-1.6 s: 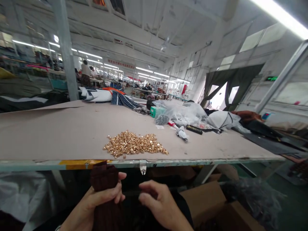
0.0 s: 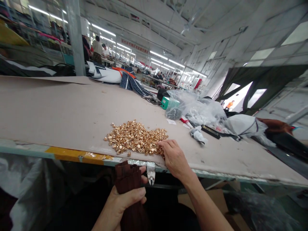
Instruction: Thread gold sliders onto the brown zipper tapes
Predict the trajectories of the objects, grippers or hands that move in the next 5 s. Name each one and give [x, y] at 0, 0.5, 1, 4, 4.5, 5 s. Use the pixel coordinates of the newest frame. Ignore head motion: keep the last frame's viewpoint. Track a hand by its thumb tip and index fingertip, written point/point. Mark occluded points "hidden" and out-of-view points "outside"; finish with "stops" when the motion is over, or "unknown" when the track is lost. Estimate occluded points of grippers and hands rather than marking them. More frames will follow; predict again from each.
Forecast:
bundle of brown zipper tapes: [130, 189] [131, 189] [128, 194] hidden hidden outside
gold zipper slider: hidden hidden [155, 157] hidden outside [149, 186]
right hand: [164, 149]/[156, 144] [161, 153]/[153, 148] [159, 155]/[152, 153] unknown

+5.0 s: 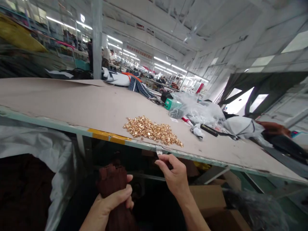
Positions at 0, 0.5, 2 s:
bundle of brown zipper tapes: [114, 191] [121, 188] [146, 167]
left hand: [133, 185]/[132, 177] [137, 186]/[135, 179] [160, 172]/[157, 167]

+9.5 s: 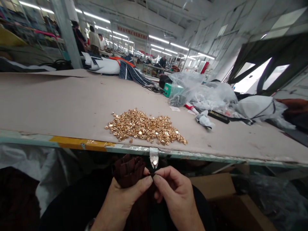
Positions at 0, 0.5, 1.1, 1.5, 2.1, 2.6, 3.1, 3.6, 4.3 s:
bundle of brown zipper tapes: [131, 181] [131, 180] [131, 177] [132, 168] [134, 165] [133, 164] [133, 169] [135, 169] [131, 175]
single brown zipper tape: hidden hidden hidden [153, 186] [153, 185] [153, 183] [155, 182] [155, 177] [155, 146]
left hand: [151, 177]/[147, 173] [149, 175]/[144, 171] [150, 173]/[143, 167] [151, 164]/[145, 163] [154, 163]/[148, 162] [154, 161]/[149, 162] [151, 163]/[146, 163] [153, 164]/[148, 162] [150, 173]/[145, 172]
right hand: [155, 174]/[154, 181] [156, 189]/[152, 192] [156, 184]/[153, 185] [160, 167]/[166, 177] [158, 165]/[163, 174] [157, 162]/[160, 172] [157, 159]/[160, 168] [154, 142]/[155, 142] [155, 142]/[150, 137]

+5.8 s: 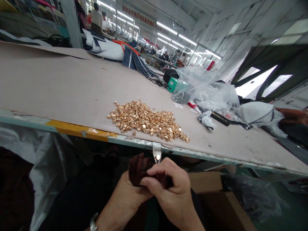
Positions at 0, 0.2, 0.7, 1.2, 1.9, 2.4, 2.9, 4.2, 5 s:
bundle of brown zipper tapes: [140, 176] [142, 176] [137, 175] [137, 174] [136, 160] [139, 157] [138, 158] [137, 164] [140, 172]
gold zipper slider: [158, 157] [158, 157] [158, 157] [158, 157] [158, 157] [159, 157] [159, 157] [157, 162] [183, 168]
single brown zipper tape: [169, 182] [175, 180] [179, 179] [180, 183] [171, 182] [169, 182] [168, 184] [167, 166] [183, 176]
single brown zipper tape: hidden hidden [157, 193] [158, 193] [156, 181] [157, 179] [157, 180] [158, 179] [176, 175]
left hand: [163, 186]/[159, 175] [165, 190]/[159, 176] [156, 171]/[149, 168] [156, 172]/[149, 168] [156, 160]/[149, 159] [160, 158]/[153, 158] [159, 155]/[154, 160] [158, 161]/[152, 159] [162, 178]/[154, 173]
right hand: [146, 179]/[149, 177] [154, 178]/[156, 182] [161, 175]/[160, 179] [161, 176]/[161, 176] [162, 163]/[167, 171] [161, 160]/[165, 168] [162, 156]/[164, 166] [158, 149]/[159, 149] [176, 146]/[175, 154]

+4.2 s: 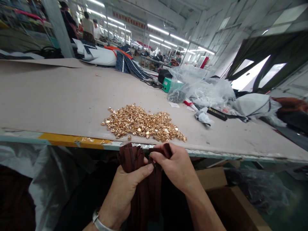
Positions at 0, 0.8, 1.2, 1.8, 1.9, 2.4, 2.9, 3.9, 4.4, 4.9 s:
bundle of brown zipper tapes: [132, 169] [136, 178] [131, 176] [136, 177] [137, 177] [136, 175] [136, 175] [131, 179] [131, 177] [132, 167]
gold zipper slider: [154, 165] [180, 169] hidden hidden hidden hidden hidden hidden hidden hidden
gold zipper slider: hidden hidden hidden [153, 175] [154, 175] [152, 164] [153, 162] [155, 160] stops
single brown zipper tape: [164, 168] [180, 177] [160, 144] [175, 187] [176, 187] [168, 187] [169, 176] [176, 183] [174, 187] [169, 187]
single brown zipper tape: [155, 183] [172, 178] [158, 164] [170, 184] [171, 184] [165, 185] [166, 175] [171, 182] [170, 185] [165, 189]
single brown zipper tape: hidden hidden hidden hidden hidden hidden hidden [155, 195] [155, 193] [154, 185]
left hand: [154, 164]/[148, 163] [158, 182]/[152, 177] [151, 177]/[146, 172] [152, 172]/[152, 178] [154, 174]/[152, 176] [154, 169]/[151, 167] [155, 170]/[151, 168] [152, 175]/[145, 171] [149, 172]/[143, 167] [153, 164]/[147, 168]
right hand: [153, 152]/[155, 152] [170, 148]/[170, 155] [159, 142]/[157, 141] [155, 180]/[157, 178] [155, 181]/[157, 181] [160, 174]/[152, 163] [157, 167]/[151, 158] [157, 181]/[156, 183] [155, 181]/[157, 185] [160, 166]/[165, 173]

